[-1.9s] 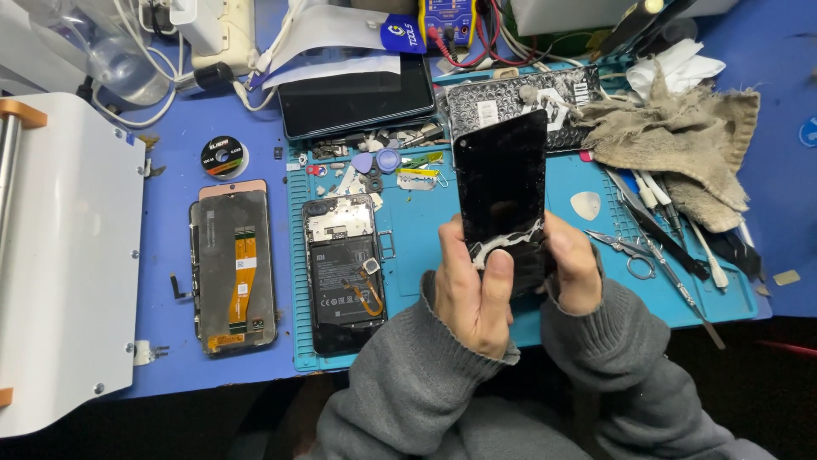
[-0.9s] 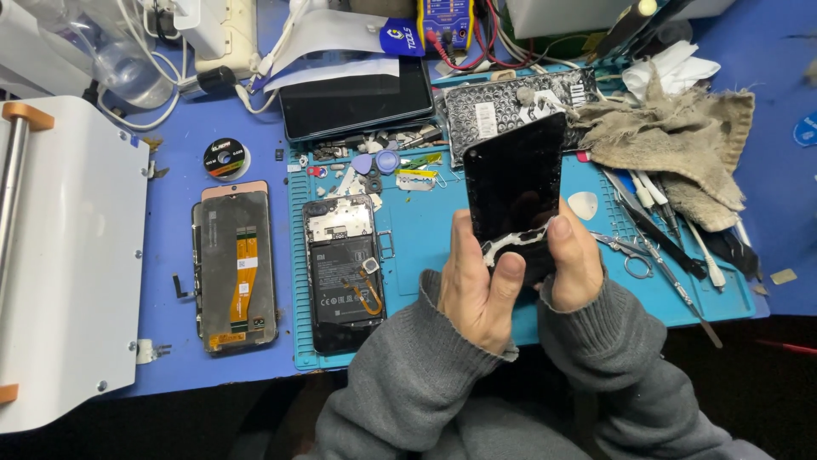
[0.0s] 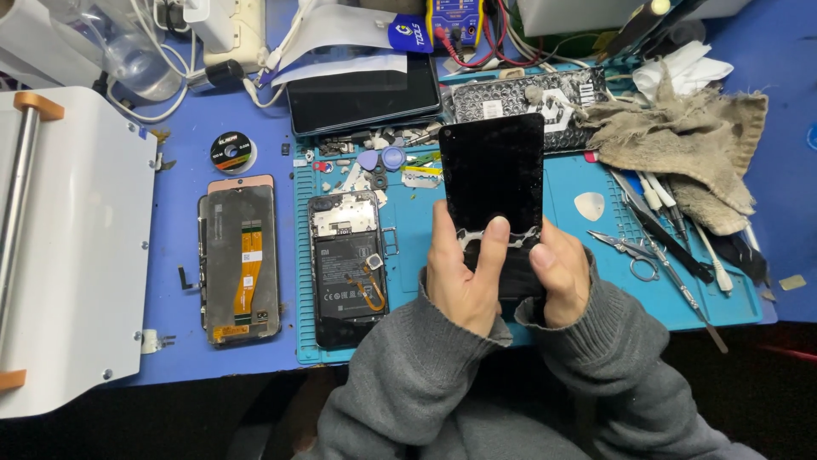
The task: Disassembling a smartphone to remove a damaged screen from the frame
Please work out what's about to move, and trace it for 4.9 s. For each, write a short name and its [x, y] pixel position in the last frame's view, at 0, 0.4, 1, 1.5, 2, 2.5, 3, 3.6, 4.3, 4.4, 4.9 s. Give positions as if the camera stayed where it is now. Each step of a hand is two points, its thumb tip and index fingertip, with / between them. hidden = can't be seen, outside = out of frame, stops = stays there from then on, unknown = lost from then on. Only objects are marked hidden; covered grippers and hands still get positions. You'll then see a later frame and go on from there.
left hand: [498, 222]/[482, 204] [482, 264]/[439, 213] [503, 245]/[460, 195] [503, 242]/[457, 194] [503, 241]/[454, 194] [502, 235]/[452, 192] [500, 233]/[450, 194] [497, 231]/[446, 196] [508, 239]/[490, 202] [493, 234]/[488, 188] [497, 240]/[504, 208]
right hand: [537, 247]/[496, 205] [528, 236]/[490, 204] [518, 225]/[507, 219] [535, 222]/[519, 201] [525, 225]/[518, 205] [527, 234]/[512, 217] [523, 228]/[514, 212] [532, 222]/[510, 206] [539, 229]/[519, 255] [554, 219]/[535, 247] [534, 215]/[529, 256]

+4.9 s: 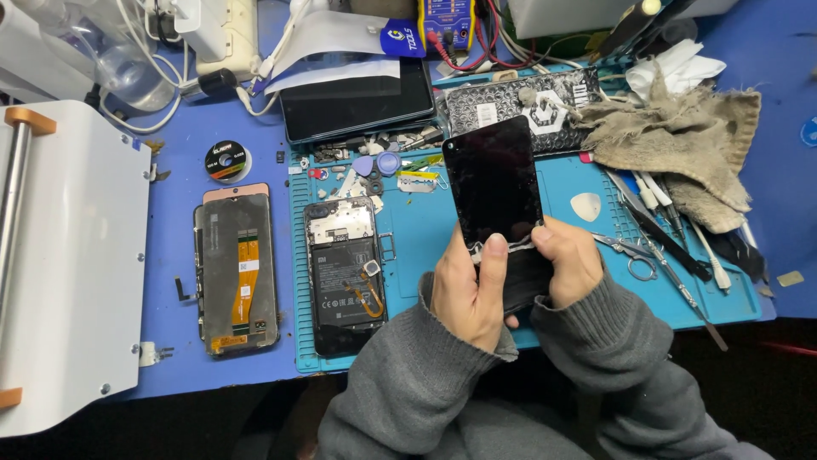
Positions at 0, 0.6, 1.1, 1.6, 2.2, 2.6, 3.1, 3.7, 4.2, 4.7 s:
left hand: [492, 247]/[498, 214] [495, 244]/[490, 201] [487, 240]/[489, 207] [486, 239]/[490, 229] [485, 242]/[465, 216] [478, 247]/[453, 214] [480, 245]/[476, 235] [467, 244]/[470, 248] [475, 244]/[472, 255] [485, 248]/[476, 264]
right hand: [529, 219]/[526, 260] [533, 226]/[505, 246] [566, 225]/[508, 231] [544, 220]/[523, 228] [548, 226]/[517, 221] [536, 226]/[507, 215] [534, 222]/[519, 237] [527, 231]/[501, 241] [524, 233]/[509, 254] [539, 242]/[540, 278]

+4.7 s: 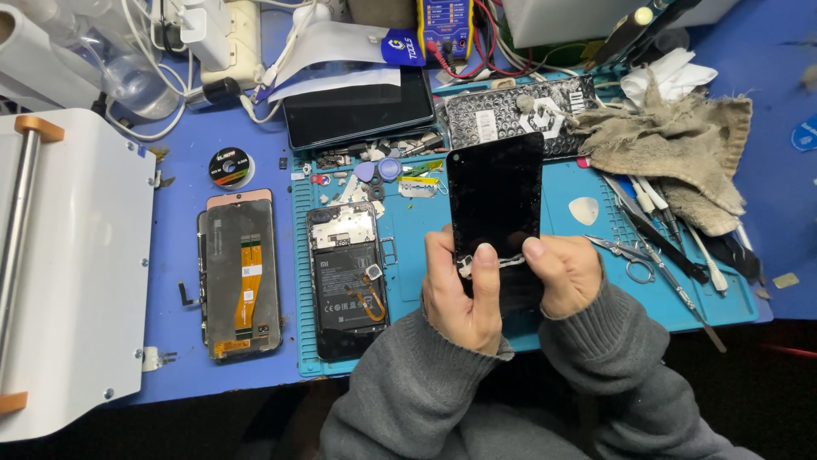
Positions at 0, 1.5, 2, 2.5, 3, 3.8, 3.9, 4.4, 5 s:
black smartphone screen panel: [497, 224] [488, 228] [489, 228] [489, 222] [472, 220] [462, 236] [475, 239] stops
left hand: [485, 251]/[477, 267] [481, 253]/[474, 261] [479, 252]/[473, 258] [478, 248]/[471, 259] [464, 247]/[450, 239] [412, 235]/[484, 211] [411, 231]/[486, 209] [414, 230]/[508, 220] [420, 229]/[481, 224]
right hand: [539, 246]/[540, 281] [528, 244]/[522, 284] [536, 246]/[508, 269] [545, 258]/[509, 271] [525, 241]/[491, 251] [531, 242]/[495, 254] [529, 234]/[498, 241] [504, 226]/[488, 254] [522, 249]/[517, 260]

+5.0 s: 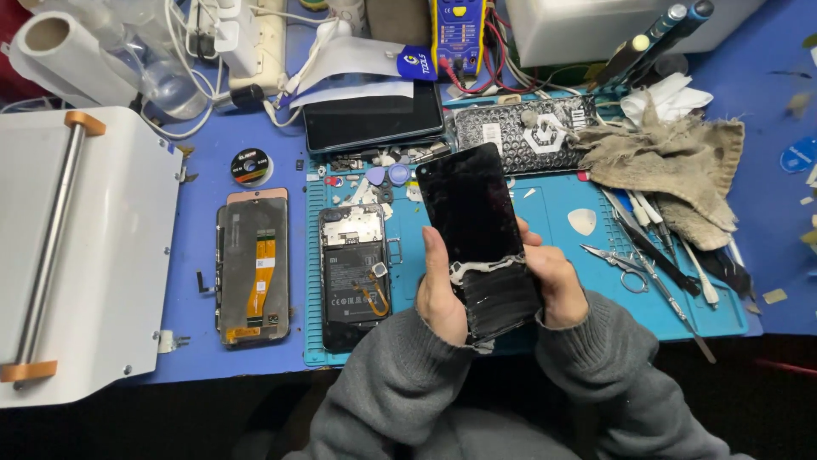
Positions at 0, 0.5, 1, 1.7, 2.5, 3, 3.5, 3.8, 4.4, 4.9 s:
black smartphone screen panel: [479, 243] [475, 247] [472, 248] [468, 251] [469, 244] [474, 252] [466, 251] [469, 252] [481, 203] [468, 214]
left hand: [425, 231]/[482, 230] [423, 232]/[479, 231] [415, 257]/[500, 229] [442, 276]/[426, 255] [447, 280]/[429, 255] [439, 287]/[430, 257] [444, 261]/[447, 226] [447, 264]/[428, 251] [421, 227]/[441, 196] [502, 241]/[462, 210]
right hand: [520, 256]/[516, 265] [523, 263]/[499, 280] [517, 251]/[498, 272] [507, 268]/[482, 266] [507, 258]/[499, 284] [511, 273]/[485, 271] [501, 259]/[498, 285] [502, 269]/[484, 273] [519, 250]/[494, 250] [502, 269]/[492, 274]

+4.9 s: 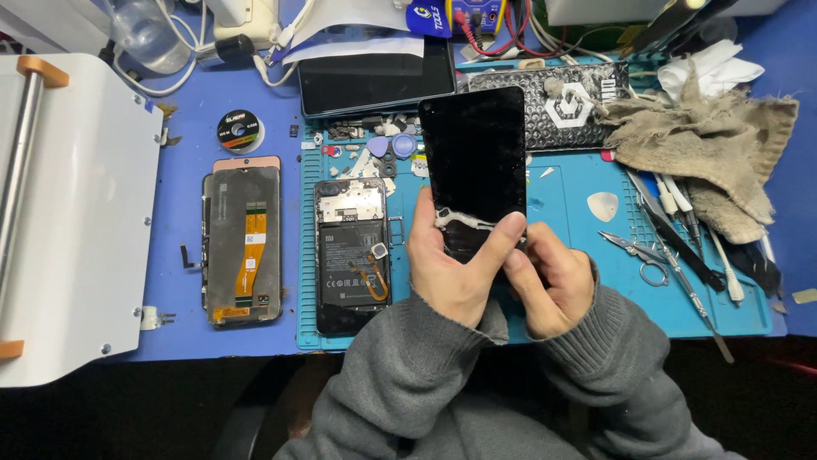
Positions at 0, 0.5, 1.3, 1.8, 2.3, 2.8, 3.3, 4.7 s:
black smartphone screen panel: [479, 192] [477, 194] [483, 194] [482, 195] [481, 192] [480, 192] [482, 196] [495, 186]
left hand: [517, 224]/[473, 188] [518, 237]/[459, 184] [498, 231]/[446, 189] [504, 227]/[444, 183] [505, 219]/[441, 170] [504, 222]/[437, 164] [492, 237]/[439, 184] [505, 224]/[480, 196]
right hand: [513, 254]/[501, 259] [519, 259]/[501, 264] [520, 252]/[496, 264] [518, 250]/[496, 263] [518, 249]/[496, 259] [524, 249]/[499, 258] [521, 252]/[493, 247] [531, 242]/[503, 235]

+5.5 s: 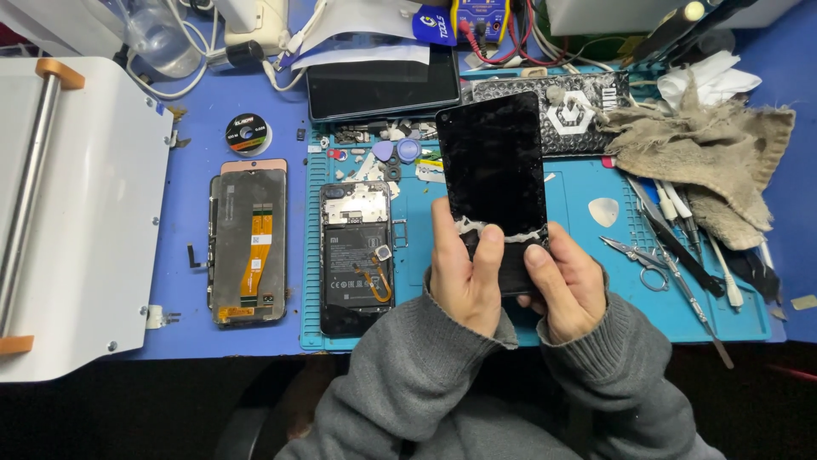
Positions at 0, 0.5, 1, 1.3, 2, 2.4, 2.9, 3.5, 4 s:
black smartphone screen panel: [495, 194] [497, 194] [504, 190] [507, 181] [555, 213] [546, 219] [556, 217] [564, 222] [563, 224]
left hand: [503, 231]/[471, 198] [511, 227]/[481, 187] [508, 224]/[483, 192] [491, 216]/[480, 187] [538, 240]/[518, 226] [519, 247]/[504, 207] [526, 248]/[526, 196] [527, 244]/[527, 229] [528, 261]/[537, 230]
right hand: [537, 250]/[508, 246] [535, 255]/[508, 243] [553, 244]/[523, 233] [564, 249]/[515, 227] [571, 224]/[564, 221] [571, 226]/[565, 227] [583, 217]/[577, 223] [586, 221]/[579, 231] [582, 231]/[578, 211]

